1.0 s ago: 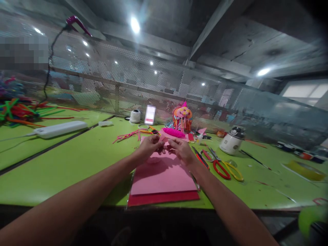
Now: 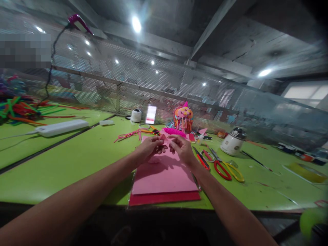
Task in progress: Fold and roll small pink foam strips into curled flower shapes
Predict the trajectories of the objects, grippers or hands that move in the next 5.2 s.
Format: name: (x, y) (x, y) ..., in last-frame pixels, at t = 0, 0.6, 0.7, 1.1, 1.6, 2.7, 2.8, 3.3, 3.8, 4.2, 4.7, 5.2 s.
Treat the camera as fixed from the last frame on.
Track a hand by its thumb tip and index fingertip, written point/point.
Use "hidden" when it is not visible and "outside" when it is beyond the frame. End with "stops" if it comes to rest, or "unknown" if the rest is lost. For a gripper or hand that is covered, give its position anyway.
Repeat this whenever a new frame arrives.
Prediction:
small pink foam piece: (164, 139) (165, 141) (165, 142) (167, 143) (167, 144) (167, 143) (167, 144) (169, 144) (167, 141) stops
left hand: (165, 142)/(165, 142) (168, 146)/(168, 146) (168, 146)/(168, 146) (168, 146)/(167, 145) (168, 147)/(168, 145) (169, 145)/(168, 144) (170, 146)/(169, 146) (173, 149)/(170, 151) (170, 146)/(173, 150) (170, 146)/(172, 148) (170, 145)/(171, 147) (168, 144)/(167, 147)
right hand: (170, 143)/(168, 138) (169, 149)/(168, 149) (170, 147)/(169, 148) (173, 141)/(173, 144) (171, 146)/(169, 142) (169, 146)/(171, 142) (169, 146)/(171, 141) (171, 146)/(171, 141) (172, 143)/(170, 144) (170, 144)/(168, 140) (171, 144)/(171, 147) (170, 146)/(169, 140)

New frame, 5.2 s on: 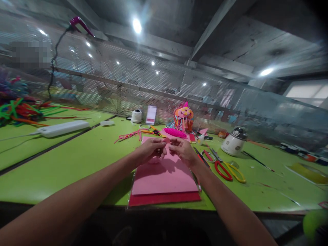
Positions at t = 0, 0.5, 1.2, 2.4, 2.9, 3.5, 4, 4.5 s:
small pink foam piece: (167, 141) (169, 147) (170, 148) (172, 144) (170, 146) (168, 145) (166, 145) (166, 143)
right hand: (170, 146)/(169, 141) (174, 146)/(170, 140) (175, 151)/(169, 140) (178, 138)/(174, 142) (174, 146)/(170, 147) (171, 147)/(167, 145) stops

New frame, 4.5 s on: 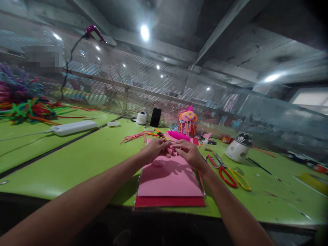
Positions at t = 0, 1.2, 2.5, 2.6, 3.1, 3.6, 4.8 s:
left hand: (172, 143)/(174, 146) (176, 149)/(174, 156) (176, 148)/(172, 152) (175, 150)/(172, 154) (175, 148)/(172, 152) (172, 142)/(170, 147) (176, 147)/(176, 149)
right hand: (175, 150)/(171, 147) (175, 149)/(176, 151) (176, 145)/(177, 151) (175, 145)/(177, 150) (176, 144)/(175, 149) (175, 144)/(175, 153) (176, 145)/(174, 146)

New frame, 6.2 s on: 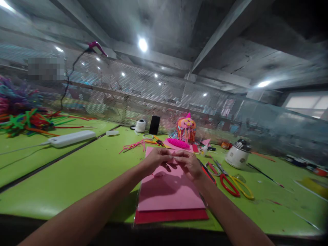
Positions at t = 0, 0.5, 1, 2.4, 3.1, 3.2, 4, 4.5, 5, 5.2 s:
small pink foam piece: (173, 156) (173, 157) (174, 160) (173, 161) (173, 158) (174, 158) (175, 158) (175, 158) (175, 162) (176, 162)
left hand: (175, 158)/(173, 160) (176, 159)/(174, 161) (173, 161)/(172, 161) (173, 163)/(173, 162) (175, 161)/(174, 162) (176, 161)/(174, 163) (179, 159)/(176, 167) (179, 162)/(174, 166) (173, 165)/(173, 164) (175, 165)/(173, 165)
right hand: (175, 159)/(176, 157) (176, 159)/(175, 156) (177, 160)/(174, 158) (179, 162)/(175, 163) (175, 156)/(177, 162) (175, 155)/(177, 161) (175, 155)/(178, 161) (174, 155)/(177, 161) (180, 167)/(176, 161) (180, 167)/(176, 161)

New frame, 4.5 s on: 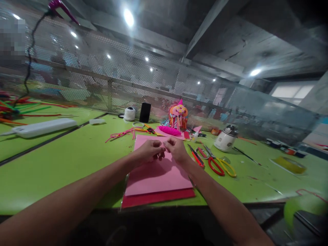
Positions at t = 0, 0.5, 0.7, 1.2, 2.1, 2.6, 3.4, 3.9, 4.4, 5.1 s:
left hand: (167, 148)/(163, 153) (161, 152)/(161, 151) (163, 152)/(161, 152) (162, 150)/(163, 150) (165, 148)/(165, 152) (163, 149)/(162, 152) (164, 149)/(164, 153) (163, 147)/(164, 153) (165, 151)/(165, 156) (166, 150)/(165, 155)
right hand: (163, 142)/(166, 148) (168, 153)/(164, 147) (168, 153)/(164, 147) (168, 145)/(166, 147) (167, 145)/(166, 148) (166, 152)/(164, 147) (167, 147)/(165, 143) (166, 148)/(164, 144) stops

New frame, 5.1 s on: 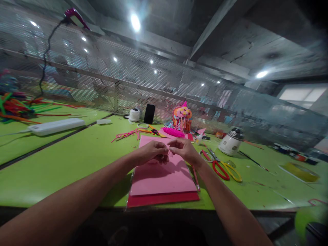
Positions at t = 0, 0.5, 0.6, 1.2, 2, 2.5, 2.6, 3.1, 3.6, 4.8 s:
left hand: (170, 151)/(170, 156) (170, 152)/(169, 156) (170, 151)/(169, 155) (169, 151)/(168, 152) (170, 153)/(169, 155) (171, 150)/(172, 154) (173, 154)/(172, 155) (171, 154)/(170, 153) (174, 149)/(169, 147) (170, 148)/(169, 153)

